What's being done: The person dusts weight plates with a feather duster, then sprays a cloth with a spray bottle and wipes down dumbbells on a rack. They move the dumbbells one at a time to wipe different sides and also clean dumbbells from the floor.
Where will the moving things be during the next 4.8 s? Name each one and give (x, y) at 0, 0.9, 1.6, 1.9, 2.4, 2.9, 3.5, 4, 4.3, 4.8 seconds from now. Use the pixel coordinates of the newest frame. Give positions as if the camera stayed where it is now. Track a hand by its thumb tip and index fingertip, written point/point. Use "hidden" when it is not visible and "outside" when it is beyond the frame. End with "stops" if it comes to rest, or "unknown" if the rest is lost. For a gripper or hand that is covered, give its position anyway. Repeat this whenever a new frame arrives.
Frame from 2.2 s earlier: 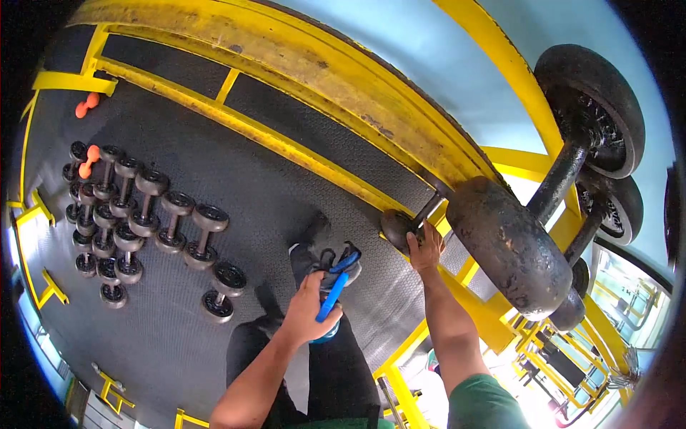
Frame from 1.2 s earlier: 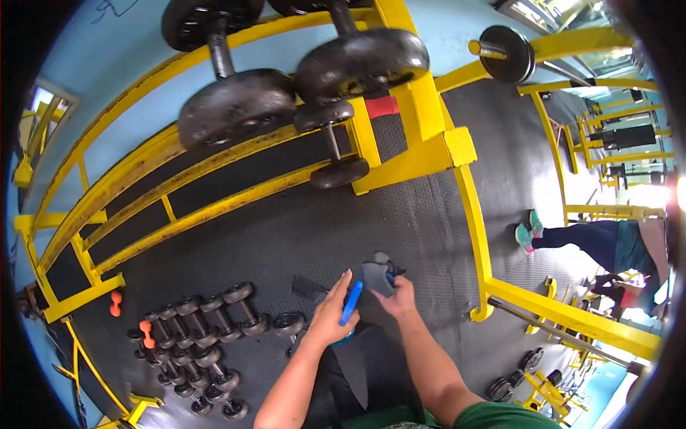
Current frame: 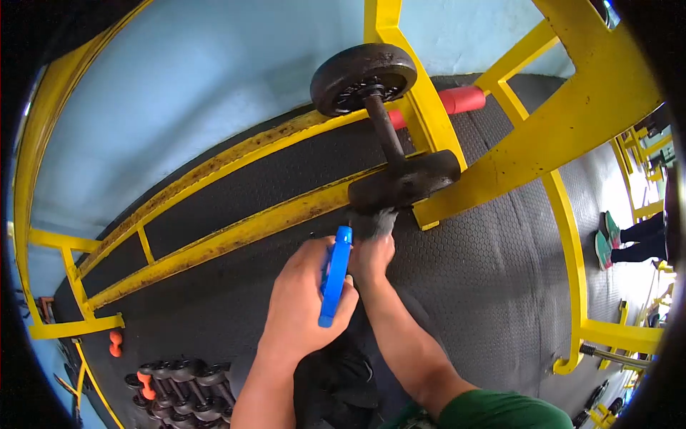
blue spray bottle: (334, 281) (316, 248) (305, 250) (290, 251) (313, 262) (278, 237) (283, 239) (304, 243) (299, 240) (272, 226)
grey and blue cloth: (373, 223) (453, 192) (387, 220) (450, 218) (478, 207) (424, 159) (429, 158) (366, 123) (373, 127) (369, 120)
left hand: (345, 283)/(339, 247) (331, 252)/(323, 213) (318, 246)/(306, 207) (302, 249)/(294, 212) (325, 258)/(318, 214) (289, 235)/(276, 192) (294, 232)/(286, 190) (319, 236)/(314, 192) (313, 233)/(306, 194) (283, 217)/(275, 188)
right hand: (377, 223)/(377, 211) (442, 195)/(454, 177) (371, 235)/(362, 217) (435, 220)/(458, 195) (476, 201)/(516, 170) (329, 206)/(355, 190) (393, 152)/(404, 159) (361, 153)/(364, 117) (386, 144)/(375, 134) (314, 112)/(358, 96)

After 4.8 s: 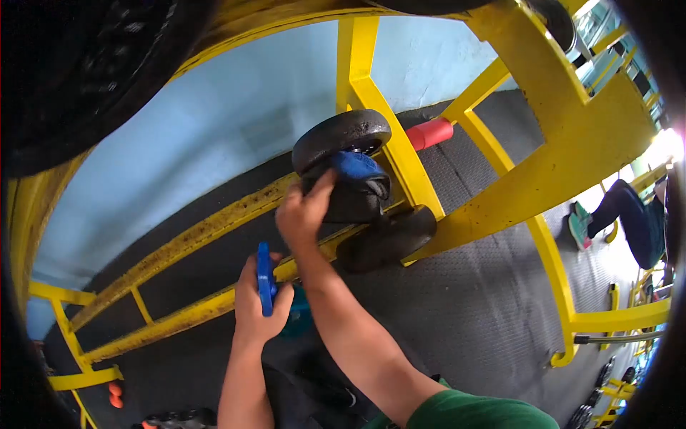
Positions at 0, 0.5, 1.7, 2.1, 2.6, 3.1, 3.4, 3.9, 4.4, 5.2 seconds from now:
blue spray bottle: (279, 295) (281, 297) (298, 300) (295, 291) (282, 289) (282, 282) (265, 285) (258, 300) (232, 342) hidden
grey and blue cloth: (352, 187) (366, 165) (321, 134) (329, 137) (276, 185) (287, 169) (313, 120) (352, 108) (191, 267) hidden
left hand: (287, 287)/(276, 261) (287, 290)/(278, 262) (307, 292)/(293, 261) (305, 282)/(288, 248) (289, 281)/(268, 247) (290, 279)/(269, 247) (277, 283)/(251, 257) (274, 304)/(251, 267) (244, 333)/(166, 283) unknown
right hand: (301, 183)/(340, 163) (320, 168)/(344, 151) (341, 134)/(350, 108) (316, 143)/(314, 119) (257, 167)/(264, 160) (301, 152)/(313, 143) (326, 125)/(336, 122) (352, 95)/(350, 91) (218, 220)/(217, 203) unknown

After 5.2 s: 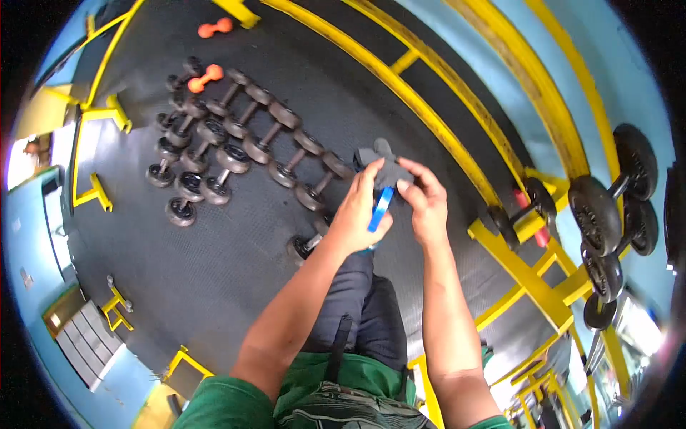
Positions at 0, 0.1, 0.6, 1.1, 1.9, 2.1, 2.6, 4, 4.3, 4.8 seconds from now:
blue spray bottle: (376, 219) (349, 239) (163, 316) (144, 266) (159, 245) (159, 250) (136, 277) (219, 381) (321, 378) (521, 355)
grey and blue cloth: (383, 166) (350, 182) (146, 260) (145, 245) (162, 229) (164, 236) (139, 262) (244, 384) (356, 372) (550, 325)
large worn black dumbbell: (224, 175) (224, 175) (224, 175) (224, 175) (215, 193) (222, 189) (216, 216) (267, 398) (314, 395) (425, 358)
left hand: (384, 216)/(376, 162) (356, 235)/(338, 180) (168, 309)/(131, 272) (148, 264)/(136, 252) (160, 243)/(160, 243) (159, 247)/(161, 247) (136, 276)/(137, 275) (221, 385)/(224, 376) (321, 382)/(335, 369) (508, 357)/(553, 336)
right hand: (399, 184)/(401, 163) (371, 203)/(373, 175) (182, 285)/(178, 261) (151, 245)/(154, 243) (188, 206)/(189, 200) (193, 209)/(195, 205) (172, 235)/(178, 230) (263, 389)/(268, 383) (310, 383)/(316, 377) (425, 347)/(429, 338)

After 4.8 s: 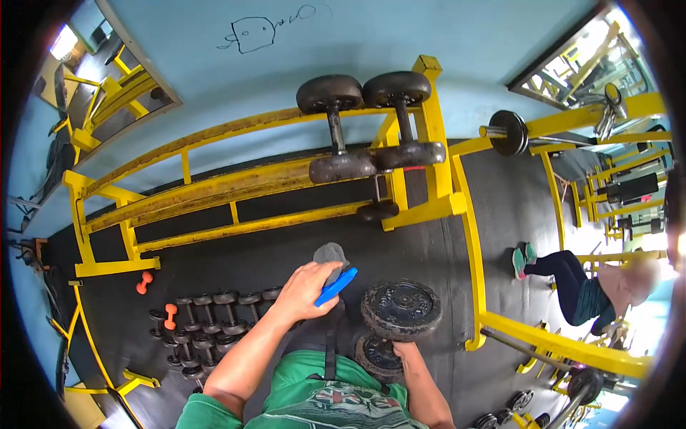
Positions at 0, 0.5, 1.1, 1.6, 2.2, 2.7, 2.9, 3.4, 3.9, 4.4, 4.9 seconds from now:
blue spray bottle: (336, 289) (371, 191) (318, 212) (299, 207) (285, 215) (262, 213) (264, 213) (261, 214) (262, 213) (269, 219) (284, 251)
grey and blue cloth: (331, 261) (328, 191) (314, 194) (307, 200) (299, 206) hidden hidden hidden hidden (268, 202) (296, 218)
large worn black dumbbell: (394, 329) (415, 270) (405, 257) (383, 250) (377, 230) (340, 172) (329, 143) (329, 127) (331, 133) (337, 139) (336, 132)
large rounded black dumbbell: (336, 130) (336, 128) (304, 133) (298, 140) (280, 144) (265, 141) stops
left hand: (334, 296)/(340, 261) (369, 200)/(366, 186) (314, 215)/(313, 204) (298, 212)/(296, 201) (285, 221)/(279, 209) (260, 222)/(254, 215) (264, 221)/(257, 215) (262, 219)/(254, 213) (262, 217)/(256, 210) (267, 222)/(266, 213) (293, 253)/(291, 238)
right hand: (386, 324)/(384, 318) (400, 273)/(402, 269) (397, 260)/(394, 256) (379, 251)/(377, 242) (368, 233)/(366, 221) (340, 174)/(339, 178) (329, 150)/(330, 150) (324, 123)/(329, 125) (324, 131)/(327, 132) (326, 130)/(332, 133) (348, 269)/(353, 265)

